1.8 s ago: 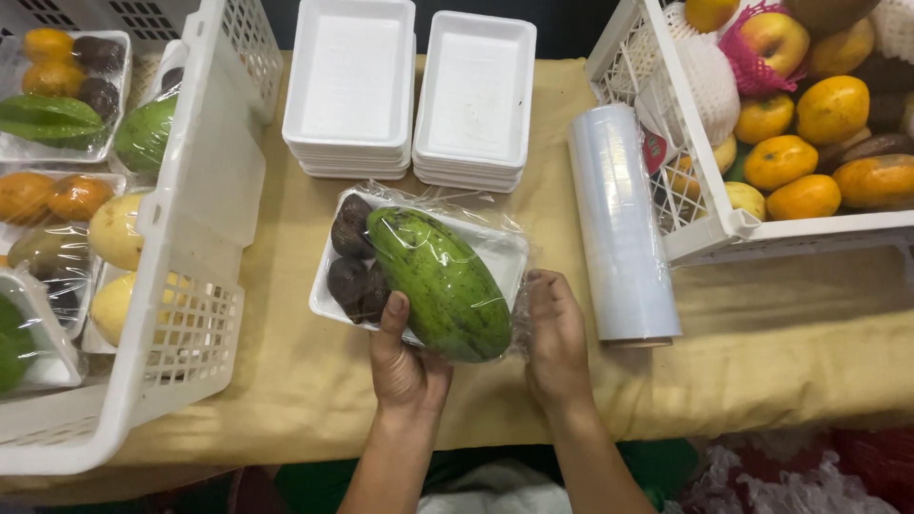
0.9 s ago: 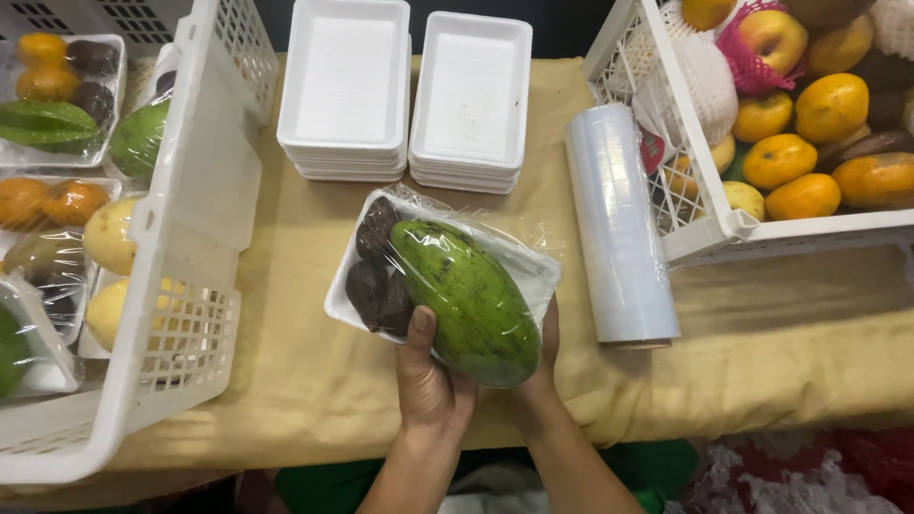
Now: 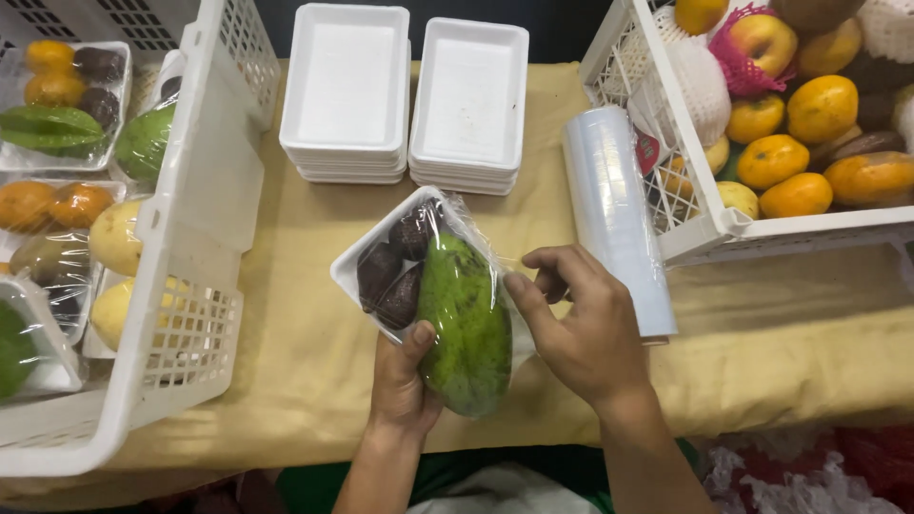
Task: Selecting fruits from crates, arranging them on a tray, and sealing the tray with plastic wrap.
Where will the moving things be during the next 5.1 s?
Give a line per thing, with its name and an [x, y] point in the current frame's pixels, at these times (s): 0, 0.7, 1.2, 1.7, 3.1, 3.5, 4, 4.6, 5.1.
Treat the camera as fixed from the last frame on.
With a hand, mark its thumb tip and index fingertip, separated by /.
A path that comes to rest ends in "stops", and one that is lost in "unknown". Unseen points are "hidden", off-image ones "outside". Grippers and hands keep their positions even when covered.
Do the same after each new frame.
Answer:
plastic-wrapped foam tray with green mango and dark fruits: [436, 296] [434, 288] [426, 296] [436, 305] [450, 305] [458, 316] [458, 310] [458, 309] [449, 303]
left hand: [429, 324]/[435, 265] [411, 321]/[429, 260] [405, 331]/[423, 263] [426, 344]/[438, 275] [440, 338]/[452, 274] [439, 342]/[464, 280] [439, 332]/[462, 274] [429, 329]/[458, 271] [433, 307]/[445, 258]
right hand: [519, 279]/[530, 270] [531, 262]/[536, 247] [531, 276]/[535, 257] [525, 265]/[530, 277] [572, 238]/[580, 216] [573, 228]/[571, 199] [551, 273]/[544, 239] [563, 258]/[577, 227] [562, 271]/[575, 232]

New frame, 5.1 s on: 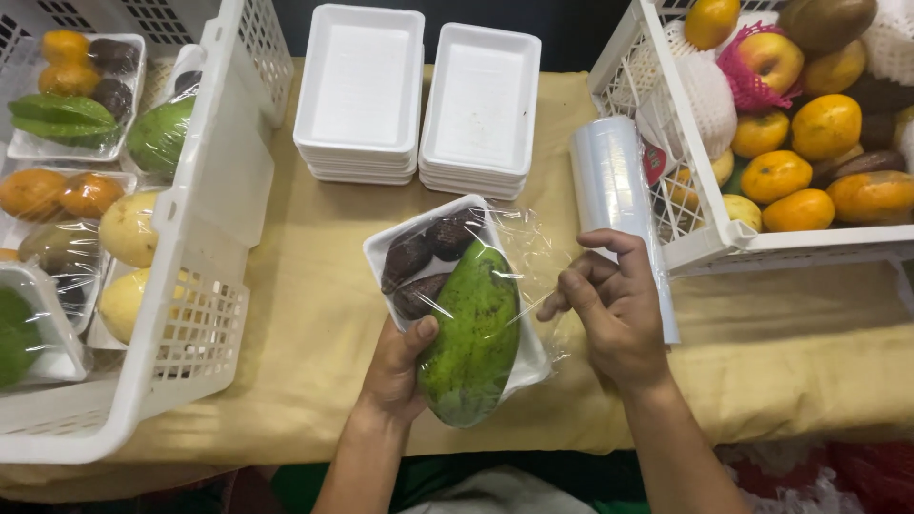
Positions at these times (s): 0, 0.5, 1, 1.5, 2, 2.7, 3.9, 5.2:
plastic-wrapped foam tray with green mango and dark fruits: [457, 304] [456, 298] [466, 300] [462, 292] [463, 291] [464, 298] [472, 308] [478, 328]
left hand: [442, 308]/[453, 259] [444, 299]/[455, 255] [444, 301]/[461, 258] [428, 295]/[462, 258] [443, 301]/[457, 252] [444, 301]/[453, 249] [420, 310]/[473, 276] [440, 349]/[484, 291]
right hand: [569, 276]/[583, 237] [577, 265]/[585, 238] [559, 271]/[565, 242] [578, 273]/[598, 239] [580, 257]/[583, 240] [556, 276]/[556, 256] [521, 295]/[517, 283] [531, 233]/[519, 257]

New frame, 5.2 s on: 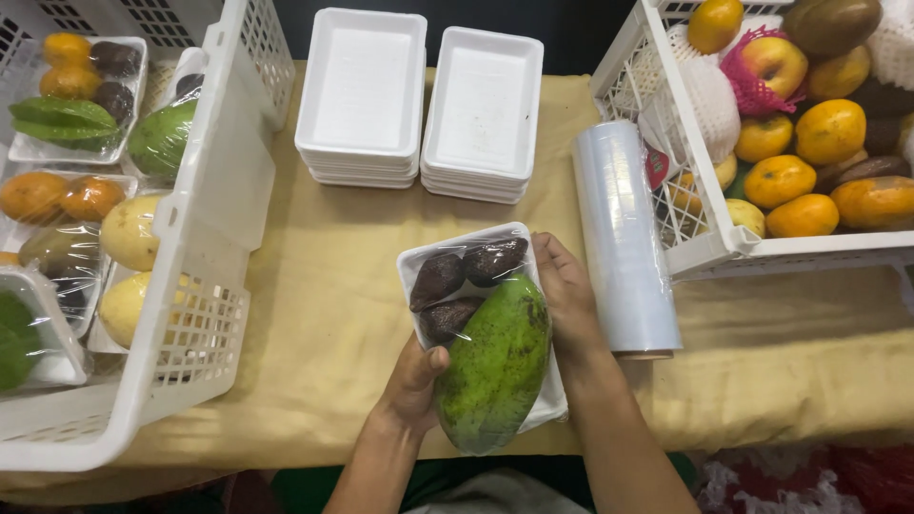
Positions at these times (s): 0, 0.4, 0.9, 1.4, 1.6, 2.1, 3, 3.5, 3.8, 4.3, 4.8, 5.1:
plastic-wrapped foam tray with green mango and dark fruits: [483, 334] [491, 328] [467, 309] [457, 295] [448, 295] [450, 301] [472, 356] [475, 347] [480, 343] [470, 340] [479, 317] [472, 294]
left hand: [446, 356]/[489, 297] [445, 326]/[494, 288] [404, 311]/[465, 268] [398, 299]/[448, 251] [394, 321]/[430, 258] [372, 358]/[418, 273] [359, 335]/[419, 308] [366, 327]/[397, 291] [377, 320]/[413, 300] [366, 317]/[412, 291] [374, 282]/[431, 263] [363, 278]/[420, 256]
right hand: [536, 238]/[523, 263] [507, 273]/[497, 237] [556, 293]/[539, 264] [557, 347]/[546, 292] [537, 381]/[531, 312] [589, 373]/[505, 324] [589, 368]/[544, 330] [590, 359]/[602, 270] [605, 332]/[569, 274] [590, 315]/[556, 264] [607, 276]/[548, 253] [642, 267]/[549, 224]

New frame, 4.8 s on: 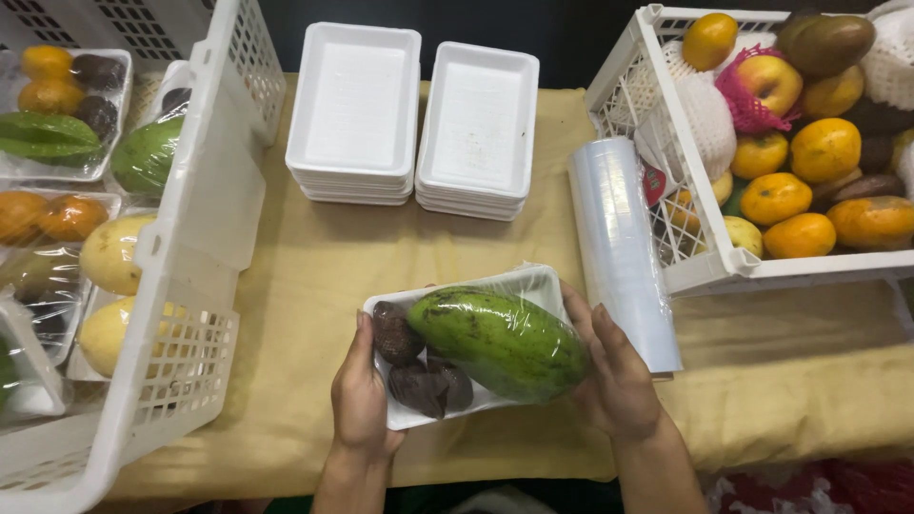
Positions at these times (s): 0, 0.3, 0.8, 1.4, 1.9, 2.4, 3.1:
plastic-wrapped foam tray with green mango and dark fruits: [473, 346] [465, 323] [492, 343] [458, 311] [390, 278] outside [34, 315]
left hand: [363, 310]/[423, 288] [352, 306]/[411, 280] [376, 309]/[437, 289] [331, 318]/[368, 273] [227, 341]/[274, 253] outside outside
right hand: [604, 304]/[543, 277] [640, 299]/[544, 250] [614, 270]/[519, 265] [619, 304]/[556, 273] [540, 195]/[509, 189] outside/[86, 72] outside/[44, 188]

